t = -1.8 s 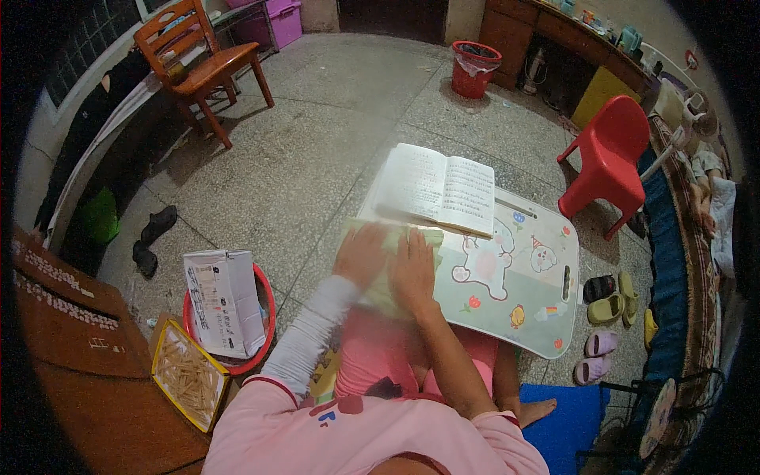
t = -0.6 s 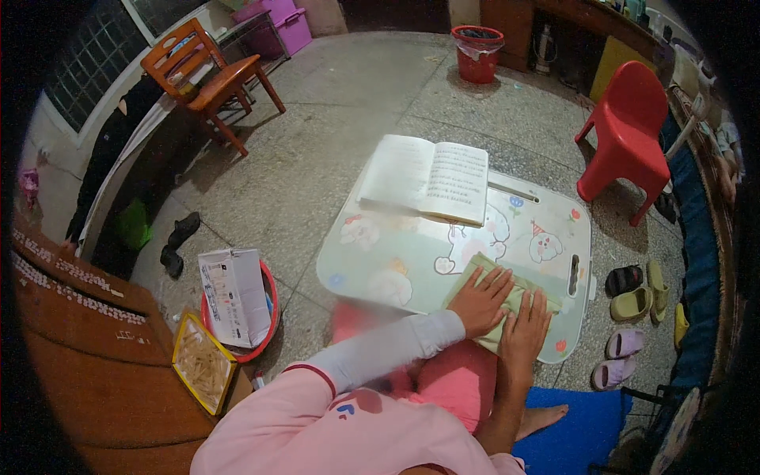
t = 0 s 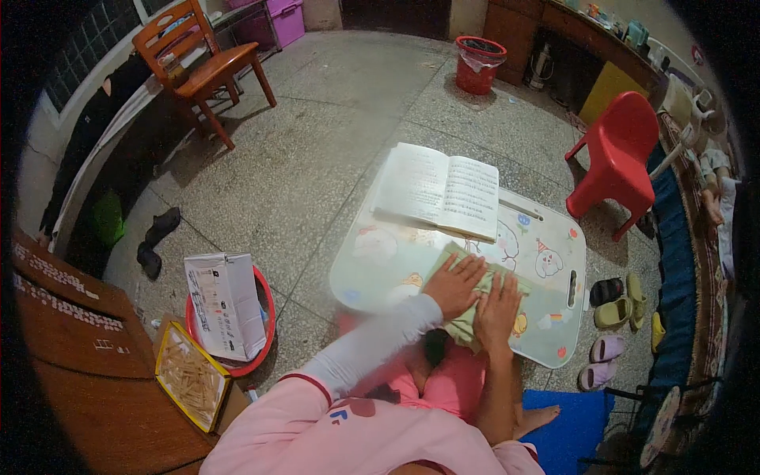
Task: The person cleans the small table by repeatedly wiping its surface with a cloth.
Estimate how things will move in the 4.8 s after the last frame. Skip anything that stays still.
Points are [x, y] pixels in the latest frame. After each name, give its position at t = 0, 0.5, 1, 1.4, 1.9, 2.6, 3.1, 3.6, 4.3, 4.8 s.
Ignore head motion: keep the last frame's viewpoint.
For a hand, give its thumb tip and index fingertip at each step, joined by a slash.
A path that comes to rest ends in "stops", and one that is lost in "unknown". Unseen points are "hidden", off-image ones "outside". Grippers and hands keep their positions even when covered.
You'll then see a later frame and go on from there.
light green cloth: [475, 294] [401, 271] [398, 287] [465, 307] [532, 318] [465, 276] [393, 271] [401, 292] [511, 310] [490, 291]
left hand: [479, 293]/[484, 265] [395, 261]/[393, 231] [390, 292]/[385, 262] [463, 316]/[463, 287] [532, 331]/[543, 304] [464, 277]/[467, 251] [390, 267]/[391, 238] [387, 296]/[388, 268] [511, 321]/[521, 294] [490, 292]/[495, 267]
right hand: [482, 296]/[498, 274] [400, 261]/[411, 237] unknown

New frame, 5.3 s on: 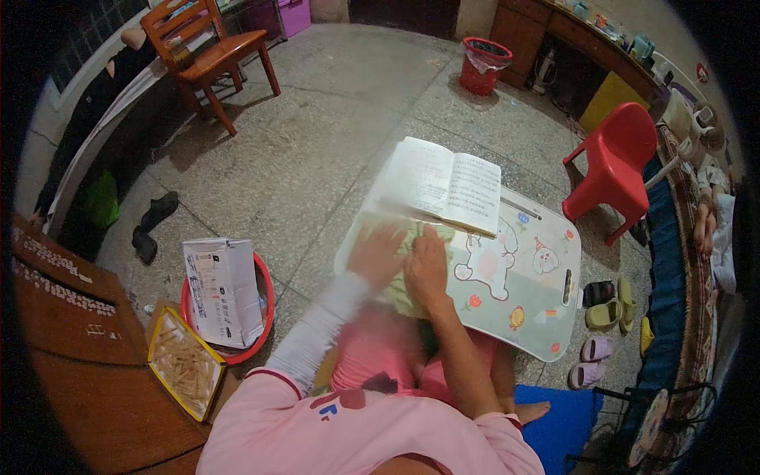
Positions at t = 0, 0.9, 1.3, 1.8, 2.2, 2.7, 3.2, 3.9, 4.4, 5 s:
light green cloth: [404, 264] [463, 303] [516, 309] [492, 288] [420, 267] [384, 271] [461, 300] [502, 296] [440, 270] [387, 267]
left hand: [404, 261]/[404, 234] [457, 320]/[462, 291] [512, 323]/[526, 297] [494, 290]/[499, 268] [419, 266]/[423, 246] [386, 280]/[382, 247] [457, 313]/[464, 282] [504, 299]/[510, 274] [437, 263]/[437, 237] [384, 267]/[381, 238]
right hand: [413, 255]/[417, 245] [476, 311]/[480, 306] [523, 320]/[534, 306] [502, 288]/[506, 280] [431, 258]/[435, 252] [395, 266]/[399, 255] [472, 305]/[475, 302] [511, 297]/[523, 282] [446, 259]/[455, 243] [393, 264]/[400, 250]

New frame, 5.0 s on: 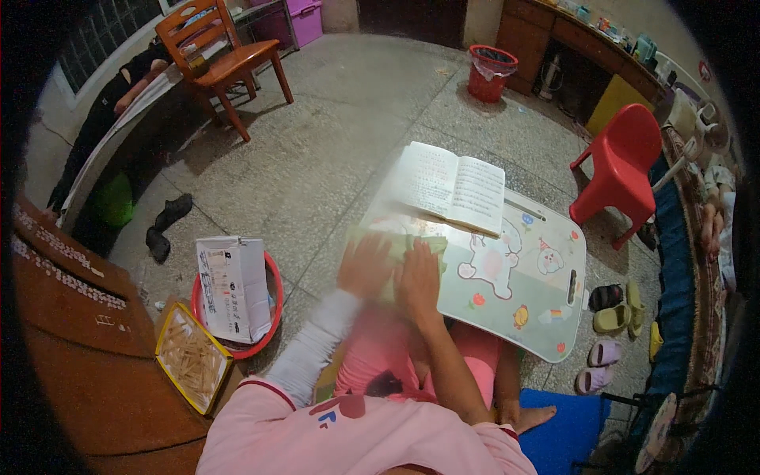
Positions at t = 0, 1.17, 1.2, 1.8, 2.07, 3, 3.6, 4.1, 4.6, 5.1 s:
light green cloth: [394, 267] [504, 291] [500, 288] [411, 258] [396, 260] [489, 306] [489, 286] [407, 261] [395, 284] [495, 309]
left hand: [392, 268]/[389, 239] [505, 296]/[511, 273] [501, 293]/[506, 270] [408, 256]/[410, 232] [396, 261]/[396, 232] [484, 320]/[493, 292] [488, 290]/[494, 264] [406, 255]/[406, 229] [396, 292]/[394, 264] [492, 323]/[499, 294]
right hand: [400, 265]/[408, 251] [516, 295]/[523, 285] [512, 293]/[518, 283] [422, 254]/[423, 244] [407, 258]/[411, 239] [499, 314]/[503, 309] [498, 289]/[501, 276] [412, 255]/[418, 235] [406, 284]/[409, 271] [504, 318]/[510, 302]

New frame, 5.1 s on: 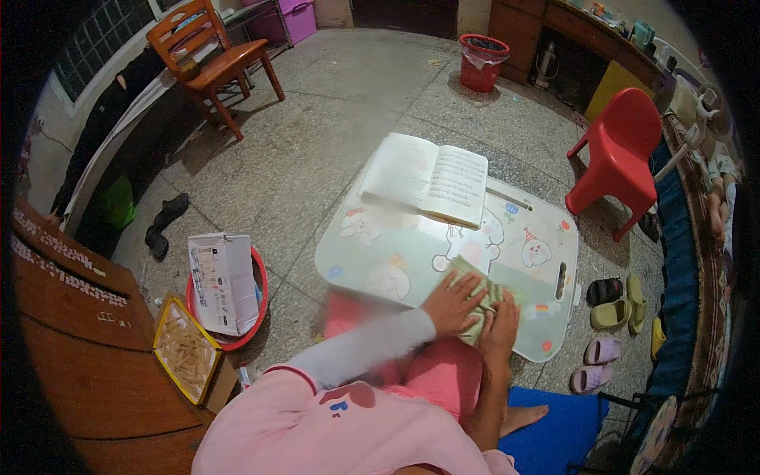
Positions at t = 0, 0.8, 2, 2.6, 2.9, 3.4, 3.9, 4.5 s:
light green cloth: [480, 303] [467, 275] [382, 278] [494, 308] [511, 299] [458, 276] [379, 253] [373, 276]
left hand: [476, 317]/[483, 287] [466, 277]/[471, 249] [378, 292]/[372, 259] [490, 323]/[489, 290] [511, 307]/[515, 275] [458, 278]/[462, 252] [377, 244]/[379, 222] [367, 280]/[367, 253]
right hand: [489, 313]/[495, 296] [478, 273]/[483, 259] [392, 277]/[397, 258] [504, 316]/[508, 307] [522, 299]/[530, 285] [471, 275]/[479, 256] [384, 245]/[393, 225] [382, 279]/[389, 253]

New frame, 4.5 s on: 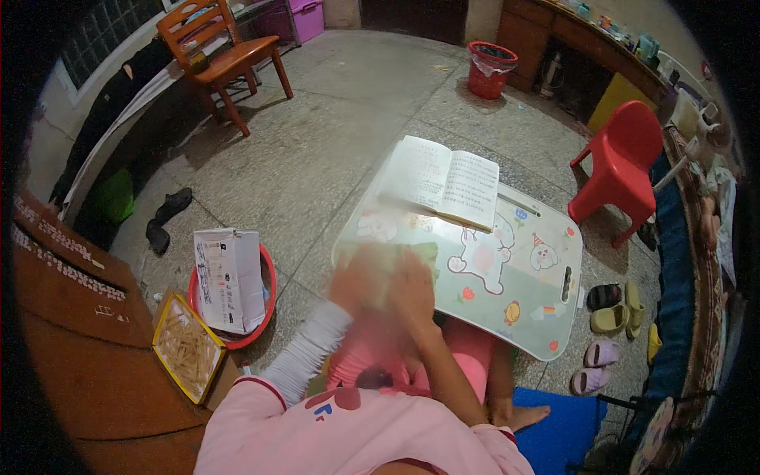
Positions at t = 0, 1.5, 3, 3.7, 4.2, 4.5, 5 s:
light green cloth: [385, 277] [425, 263] [502, 300] [429, 264] [383, 265] [398, 281] [487, 306]
left hand: [379, 280]/[380, 253] [421, 254]/[426, 237] [500, 308]/[508, 282] [426, 258]/[434, 236] [383, 267]/[384, 242] [399, 288]/[400, 262] [486, 319]/[496, 293]
right hand: [393, 280]/[402, 254] [430, 258]/[443, 238] [507, 310]/[523, 295] [432, 259]/[445, 244] [389, 269]/[399, 246] [409, 287]/[419, 267] [495, 320]/[505, 304]

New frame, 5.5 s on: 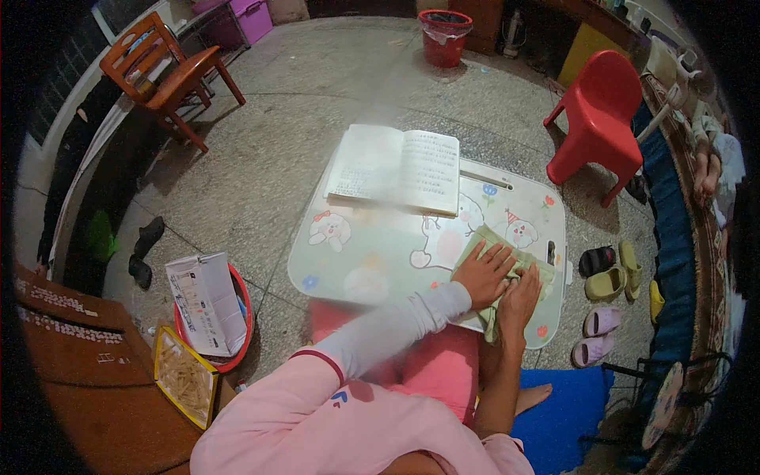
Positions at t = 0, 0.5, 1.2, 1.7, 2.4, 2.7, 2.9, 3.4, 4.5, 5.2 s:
light green cloth: [503, 275] [485, 263] [355, 252] [361, 280] [502, 300] [521, 293] [523, 280] [467, 265] [365, 273] [488, 285]
left hand: [507, 283]/[512, 257] [486, 268]/[493, 243] [359, 256]/[358, 227] [366, 293]/[358, 262] [499, 318]/[508, 286] [524, 308]/[534, 278] [525, 292]/[531, 263] [470, 272]/[472, 243] [365, 284]/[360, 254] [490, 300]/[500, 270]
right hand: [513, 282]/[521, 269] [493, 267]/[502, 251] [363, 253]/[365, 231] [374, 286]/[374, 263] [515, 315]/[522, 297] [536, 304]/[544, 286] [535, 287]/[544, 268] [478, 267]/[486, 246] [376, 276]/[378, 255] [500, 296]/[515, 278]

